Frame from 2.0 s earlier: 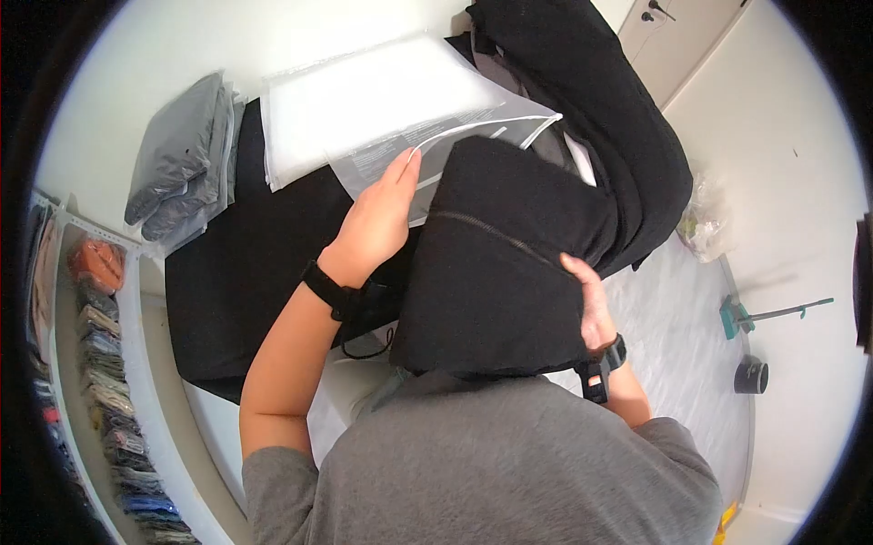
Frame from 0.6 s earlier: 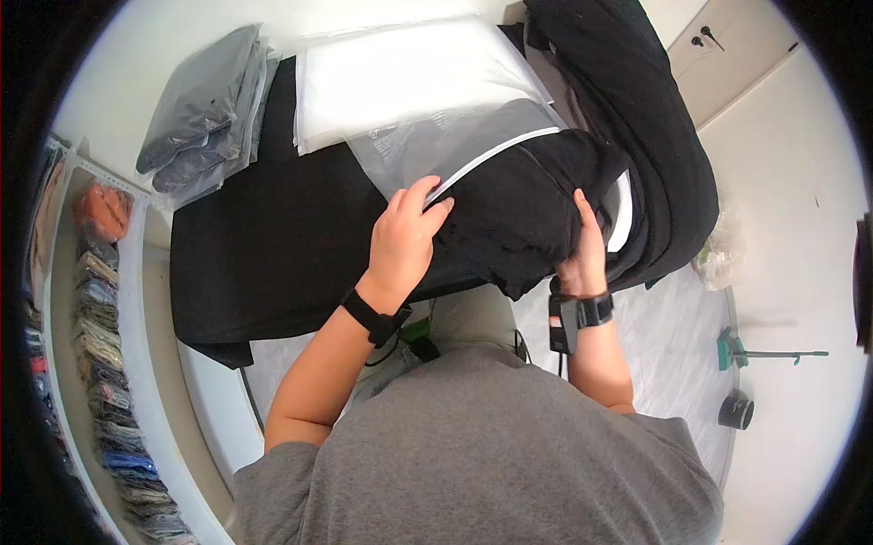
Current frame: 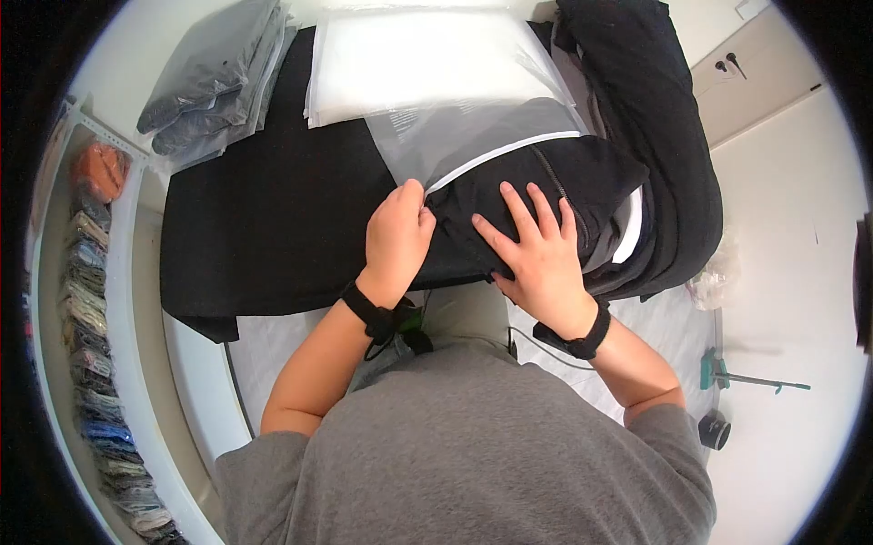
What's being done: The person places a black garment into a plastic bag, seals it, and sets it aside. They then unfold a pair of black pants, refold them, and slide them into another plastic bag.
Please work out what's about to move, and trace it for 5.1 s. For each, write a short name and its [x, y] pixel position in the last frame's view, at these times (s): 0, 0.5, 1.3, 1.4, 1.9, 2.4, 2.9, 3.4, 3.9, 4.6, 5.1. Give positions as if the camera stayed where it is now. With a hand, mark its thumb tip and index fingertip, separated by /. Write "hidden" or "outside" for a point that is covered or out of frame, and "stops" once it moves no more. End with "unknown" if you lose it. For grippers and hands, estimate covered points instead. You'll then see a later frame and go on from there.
folded black garment: [532, 191] [546, 186] [531, 177] [525, 177] [510, 160] [487, 149] [507, 162] [518, 159] [528, 170] [493, 145] [472, 139]
clear plastic zip bag: [457, 125] [454, 129] [453, 121] [454, 121] [441, 101] [422, 104] [419, 90] [429, 85] [454, 87] [462, 86] [449, 105]
left hand: [422, 209]/[414, 206] [437, 216]/[437, 214] [419, 208]/[416, 201] [420, 208]/[418, 202] [416, 195]/[414, 192] [422, 226]/[415, 227] [513, 102]/[508, 91] [533, 97]/[533, 95] [565, 121]/[562, 116] [570, 143]/[569, 141] [346, 176]/[331, 160]
right hand: [506, 279]/[478, 223] [493, 259]/[474, 211] [589, 203]/[560, 201] [577, 200]/[548, 196] [566, 182]/[543, 170] [519, 179]/[499, 171] [601, 129]/[585, 156] [568, 140]/[564, 147] [556, 138]/[544, 139] [525, 134]/[526, 125] [529, 153]/[524, 151]

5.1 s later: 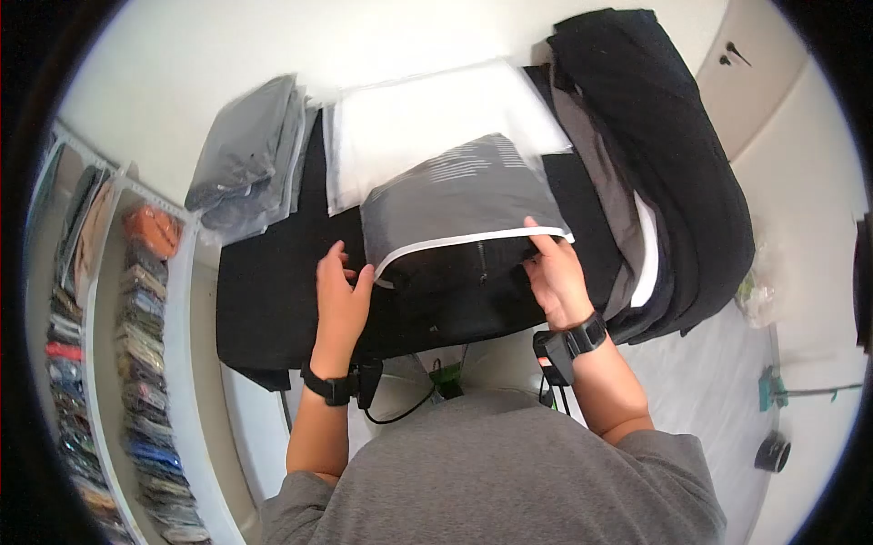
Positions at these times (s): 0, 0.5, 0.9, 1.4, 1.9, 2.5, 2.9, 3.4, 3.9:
folded black garment: [461, 225] [431, 215] [418, 208] [410, 181] [400, 165] [404, 131] [402, 150] [371, 166] [380, 171]
clear plastic zip bag: [450, 184] [438, 190] [416, 180] [413, 176] [415, 177] [431, 171] [430, 192] [396, 212] [408, 214]
left hand: [365, 263]/[351, 249] [377, 271]/[382, 289] [390, 284]/[391, 299] [439, 325]/[435, 318] [489, 303]/[464, 262] [447, 322]/[442, 298] [430, 343]/[432, 325] [332, 311]/[343, 318] [355, 308]/[356, 326]
right hand: [531, 220]/[528, 217] [516, 257]/[509, 259] [468, 220]/[458, 216] [451, 196]/[443, 196] [431, 170]/[433, 186] [425, 145]/[419, 150] [425, 157]/[423, 166] [501, 321]/[487, 318] [541, 229]/[548, 243]

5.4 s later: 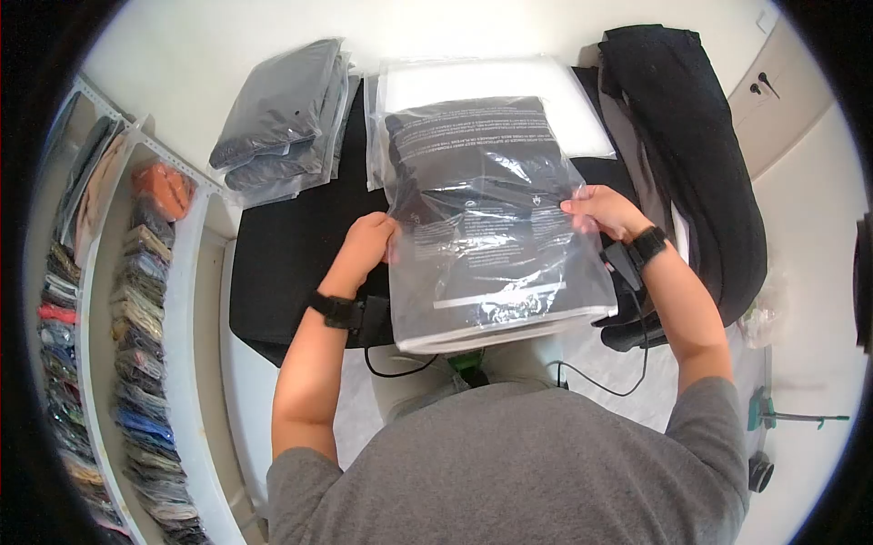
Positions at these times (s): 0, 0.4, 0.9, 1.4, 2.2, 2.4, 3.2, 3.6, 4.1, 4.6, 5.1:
folded black garment: [475, 161] [483, 202] [484, 200] [479, 197] [473, 205] [472, 207] [477, 204] [477, 211] [476, 215] [468, 213] [463, 200]
clear plastic zip bag: [488, 218] [487, 261] [490, 265] [486, 255] [476, 261] [475, 261] [481, 256] [482, 236] [475, 228] [472, 221] [466, 211]
left hand: [394, 222]/[398, 236] [363, 274]/[369, 263] [392, 294]/[401, 287] [387, 232]/[391, 250] [369, 245]/[379, 270] [382, 256]/[384, 275] [383, 297]/[412, 280] [363, 266]/[380, 293] [361, 245]/[376, 281] [467, 255]/[470, 195] unknown
right hand: [564, 209]/[571, 212] [615, 269]/[619, 235] [591, 282]/[577, 258] [590, 282]/[573, 260] [589, 280]/[572, 264] [589, 281]/[571, 266] [588, 281]/[573, 262] [593, 265]/[582, 277] [560, 262]/[568, 231] [497, 249]/[480, 208] [497, 254]/[475, 217]

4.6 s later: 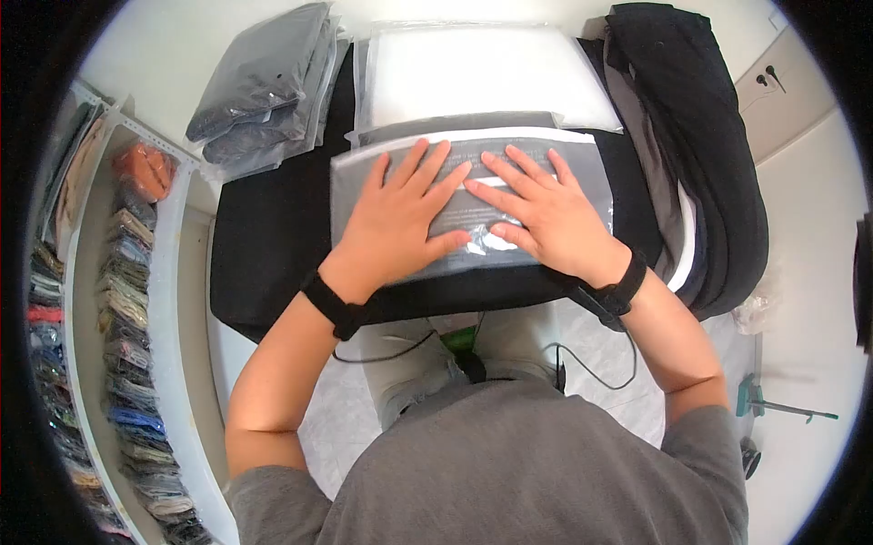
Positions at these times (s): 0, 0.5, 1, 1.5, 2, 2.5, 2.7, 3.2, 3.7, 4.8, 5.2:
folded black garment: [464, 188] [459, 175] [459, 173] [469, 181] [489, 181] [488, 184] [502, 179] [468, 186] [470, 185] [453, 165] [454, 160]
clear plastic zip bag: [468, 198] [461, 185] [461, 184] [476, 194] [496, 201] [502, 198] [507, 193] [473, 197] [474, 195] [446, 156] [447, 149]
right hand: [495, 229]/[477, 183] [494, 234]/[471, 192] [496, 234]/[472, 194] [512, 227]/[503, 177] [593, 141]/[589, 149] [594, 139]/[592, 146] [594, 136]/[592, 144] [584, 135]/[583, 143] [597, 232]/[594, 198] [553, 209]/[560, 141] [542, 193]/[539, 178]

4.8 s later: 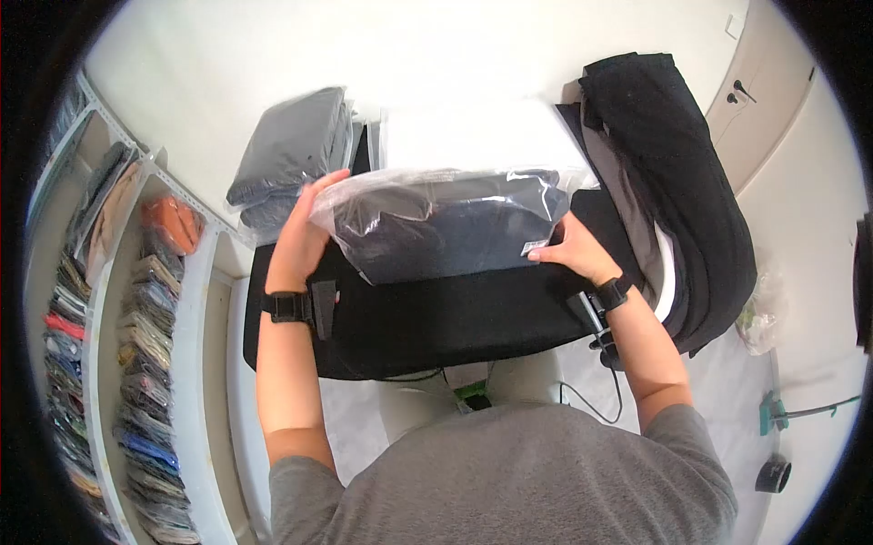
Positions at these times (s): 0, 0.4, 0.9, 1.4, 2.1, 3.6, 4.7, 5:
folded black garment: [450, 232] [452, 229] [458, 264] [458, 265] [461, 265] [278, 121] [287, 114] [285, 115]
clear plastic zip bag: [445, 225] [446, 220] [460, 272] [461, 273] [461, 273] [276, 124] [284, 120] [282, 120]
left hand: [314, 192]/[350, 185] [399, 266]/[393, 242] [352, 262]/[371, 278] [393, 271]/[406, 272] [389, 269]/[404, 274] [255, 132]/[261, 137] [316, 168]/[299, 153] [437, 240]/[424, 260]
right hand: [530, 259]/[533, 205] [523, 248]/[522, 237] [552, 244]/[543, 261] [544, 253]/[534, 260] [526, 243]/[528, 255] [565, 276]/[563, 269] [564, 274]/[560, 272] [631, 189]/[615, 194]

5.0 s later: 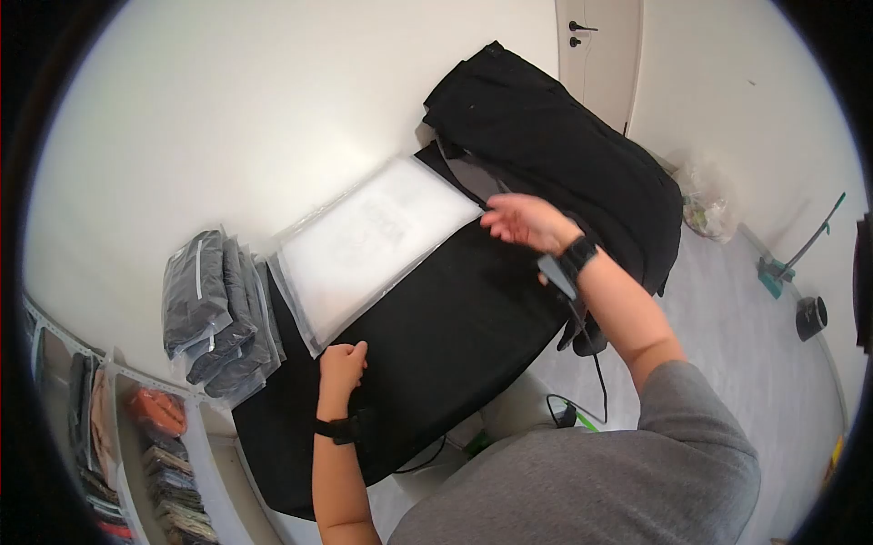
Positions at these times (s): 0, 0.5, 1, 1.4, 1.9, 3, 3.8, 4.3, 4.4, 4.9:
black pants: [566, 150] [564, 149] [576, 155] [576, 220] [576, 257] [710, 304] [687, 347] [654, 420] [654, 416] [662, 362]
left hand: [359, 343]/[359, 365] [368, 344]/[372, 361] [367, 344]/[371, 360] [394, 340]/[395, 353] [546, 298]/[508, 272] [683, 331]/[691, 280] [677, 308]/[691, 285] [630, 345]/[656, 354] [629, 338]/[656, 347] [679, 287]/[689, 258]
right hand: [500, 201]/[489, 215] [549, 151]/[541, 153] [624, 83]/[603, 106] [567, 273]/[568, 304] [514, 184]/[510, 164] [858, 266]/[854, 248] [811, 387]/[817, 377] [784, 426]/[789, 421] [782, 426]/[785, 420] [807, 387]/[815, 385]

